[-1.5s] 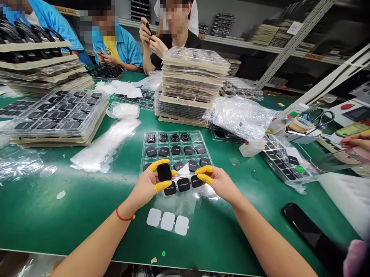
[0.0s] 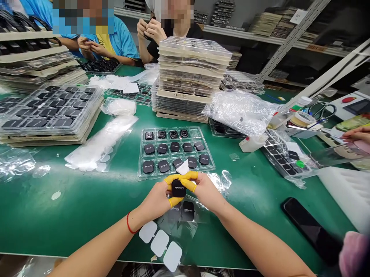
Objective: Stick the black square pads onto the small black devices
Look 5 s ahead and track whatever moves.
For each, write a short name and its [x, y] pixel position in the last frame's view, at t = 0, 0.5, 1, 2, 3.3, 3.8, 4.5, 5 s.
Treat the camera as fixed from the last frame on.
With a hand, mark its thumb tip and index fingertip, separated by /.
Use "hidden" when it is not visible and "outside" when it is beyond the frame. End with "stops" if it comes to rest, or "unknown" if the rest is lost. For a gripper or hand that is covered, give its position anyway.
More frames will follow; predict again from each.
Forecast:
small black square device: [178, 189] [179, 188] [182, 188] hidden [195, 132] stops
small black square device: [184, 134] [184, 134] [184, 134] [185, 132] [177, 189] [178, 186] [169, 177] [169, 176]
clear film strip with square pads: [184, 209] [184, 209] [184, 213] [182, 202] [188, 215] [188, 215] [186, 188] [186, 184]
small white wiping cloth: [183, 168] [183, 168] [183, 168] [183, 168] [184, 171] [181, 179] [185, 174] [185, 174]
left hand: [183, 195]/[186, 178] [183, 196]/[186, 178] [186, 200]/[189, 183] [174, 198]/[185, 183] [183, 200]/[185, 182] [184, 198]/[184, 181] [177, 188]/[174, 168] [177, 185]/[174, 168]
right hand: [182, 181]/[179, 182] [181, 181]/[178, 181] [174, 190]/[172, 186] [182, 129]/[183, 128] [188, 176]/[185, 166] [180, 186]/[176, 185] [189, 186]/[184, 179] [194, 177]/[193, 178]

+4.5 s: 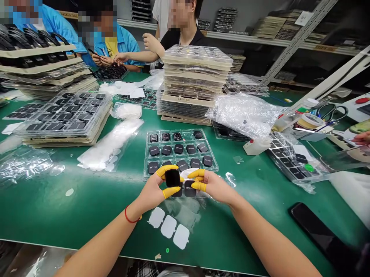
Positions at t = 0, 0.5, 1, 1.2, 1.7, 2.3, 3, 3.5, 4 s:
small black square device: [172, 178] [172, 177] [183, 192] [183, 191] [182, 191] [183, 189] [189, 133] [188, 135] [188, 137]
small black square device: [177, 136] [177, 136] [177, 136] [177, 136] [177, 136] [177, 136] [177, 136] [175, 136] [177, 188]
clear film strip with square pads: [188, 189] [188, 185] [190, 207] [190, 207] [189, 213] [190, 212] [188, 198] [183, 192] [193, 211]
left hand: [180, 189]/[177, 170] [181, 185]/[177, 170] [188, 201]/[191, 180] [187, 201]/[190, 180] [187, 201]/[191, 181] [189, 199]/[190, 181] [183, 188]/[181, 175] [181, 181]/[178, 170] [187, 190]/[187, 175]
right hand: [192, 187]/[187, 180] [197, 178]/[195, 179] [188, 184]/[187, 186] [188, 184]/[187, 186] [188, 184]/[186, 187] [186, 185]/[184, 178] [192, 130]/[189, 130] [175, 140]/[174, 136] [183, 180]/[183, 170]

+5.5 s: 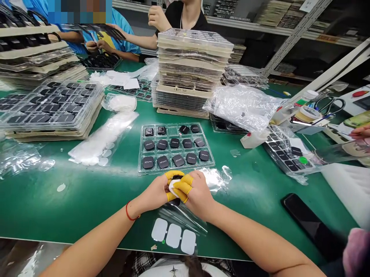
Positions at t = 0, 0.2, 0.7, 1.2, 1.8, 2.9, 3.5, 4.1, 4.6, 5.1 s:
small black square device: [176, 183] [176, 179] [167, 168] [174, 176] [177, 181] [178, 181] [179, 179] [172, 130] stops
small black square device: [161, 130] [161, 130] [161, 130] [161, 130] [161, 130] [161, 130] [161, 130] [161, 130] [159, 131] [164, 167]
clear film strip with square pads: [184, 215] [184, 215] [179, 185] [177, 179] [176, 186] [175, 191] [175, 193] [170, 183] [159, 185] [160, 199]
small white wiping cloth: [174, 186] [183, 166] [180, 162] stops
left hand: [183, 194]/[185, 177] [183, 187]/[181, 170] [175, 172]/[171, 160] [183, 185]/[179, 168] [183, 190]/[185, 173] [183, 190]/[184, 173] [184, 190]/[184, 173] [176, 179]/[175, 166] [172, 178]/[175, 167] [172, 172]/[170, 158]
right hand: [177, 184]/[175, 186] [186, 169]/[184, 167] [178, 180]/[175, 177] [186, 173]/[185, 173] [183, 176]/[181, 176] [183, 176]/[181, 175] [177, 182]/[178, 169] [176, 128]/[175, 126] [159, 136]/[162, 129] [170, 165]/[163, 166]

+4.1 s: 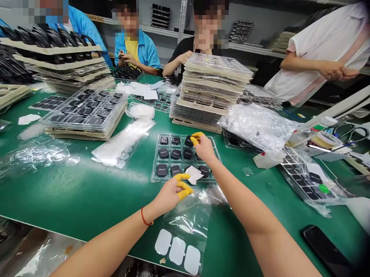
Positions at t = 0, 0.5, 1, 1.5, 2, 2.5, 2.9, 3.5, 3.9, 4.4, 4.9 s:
small black square device: [176, 140] [173, 141] [182, 177] [192, 196] [191, 188] [191, 187] [180, 172] [186, 181] [184, 177] [184, 179] [191, 195]
clear film strip with square pads: [199, 194] [194, 196] [202, 201] [221, 199] hidden hidden hidden hidden hidden hidden hidden
clear film strip with square pads: [177, 251] [177, 251] [177, 251] [177, 251] [177, 251] [177, 251] [186, 225] [197, 192] [194, 189] [195, 191] [201, 218]
small white wiping cloth: [193, 174] [193, 174] [193, 174] [193, 174] [190, 172] [183, 195] [200, 168] stops
left hand: [191, 191]/[189, 178] [187, 189]/[190, 179] [191, 183]/[186, 168] [200, 208]/[199, 188] [196, 198]/[194, 181] [197, 203]/[198, 185] [184, 176]/[182, 164] [192, 191]/[188, 171] [187, 179]/[189, 172] [188, 182]/[189, 177] [197, 206]/[199, 186]
right hand: [193, 140]/[191, 138] [173, 145]/[177, 139] [187, 176]/[181, 176] [212, 196]/[207, 196] [194, 177]/[191, 176] [191, 192]/[185, 192] [203, 194]/[193, 188] [198, 191]/[191, 181] [200, 187]/[195, 181] [201, 187]/[197, 187] [198, 188]/[196, 189]

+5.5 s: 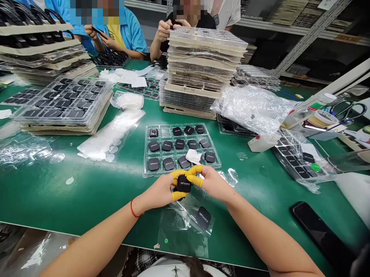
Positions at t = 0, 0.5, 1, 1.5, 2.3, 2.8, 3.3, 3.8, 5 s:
small black square device: [183, 184] [182, 183] [183, 183] [165, 129] stops
small black square device: [153, 132] [153, 132] [153, 132] [153, 132] [151, 134] [179, 178] [181, 182] [175, 178] [172, 170]
clear film strip with square pads: [193, 205] [193, 205] [189, 218] [186, 175] [183, 175] [197, 192] [196, 200] hidden [187, 173]
small white wiping cloth: [194, 156] [194, 156] [194, 156] [194, 156] [194, 156] [194, 156] [194, 156] [174, 177] [187, 160]
left hand: [187, 193]/[192, 176] [188, 193]/[191, 175] [190, 197]/[193, 174] [178, 172]/[175, 163] [181, 174]/[180, 164] [188, 189]/[186, 163] [186, 193]/[187, 174] [185, 187]/[186, 172] [171, 167]/[174, 164]
right hand: [187, 177]/[187, 178] [189, 175]/[186, 176] [180, 173]/[176, 175] [165, 125]/[164, 125] [150, 137]/[152, 132] [186, 177]/[179, 172] [221, 172]/[217, 167] [179, 179]/[176, 180] [201, 168]/[194, 164]

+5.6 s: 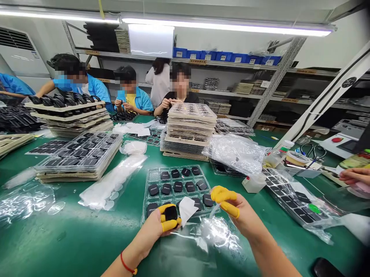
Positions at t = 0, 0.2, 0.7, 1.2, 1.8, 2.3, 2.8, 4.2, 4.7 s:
small black square device: [171, 214] [181, 226] [179, 225] [178, 222] [179, 223] [179, 223] [180, 228] [155, 176] [155, 176]
clear film strip with square pads: [202, 225] [195, 235] [192, 249] [189, 243] [188, 245] [188, 246] [193, 258] [193, 229] [217, 238]
small white wiping cloth: [187, 209] [187, 209] [187, 209] [187, 209] [187, 209] [187, 209] [187, 209] [188, 203] [228, 211]
left hand: [181, 219]/[176, 206] [188, 240]/[187, 216] [186, 237]/[185, 213] [185, 233]/[184, 213] [184, 234]/[186, 213] [184, 234]/[185, 213] [186, 241]/[189, 218] [179, 219]/[181, 211] [146, 194]/[143, 187]
right hand: [216, 203]/[213, 205] [195, 211]/[193, 212] [189, 211]/[186, 210] [187, 216]/[188, 215] [184, 219]/[185, 219] [183, 219]/[184, 219] [176, 227]/[177, 225] [193, 211]/[192, 210] [225, 205]/[225, 206]

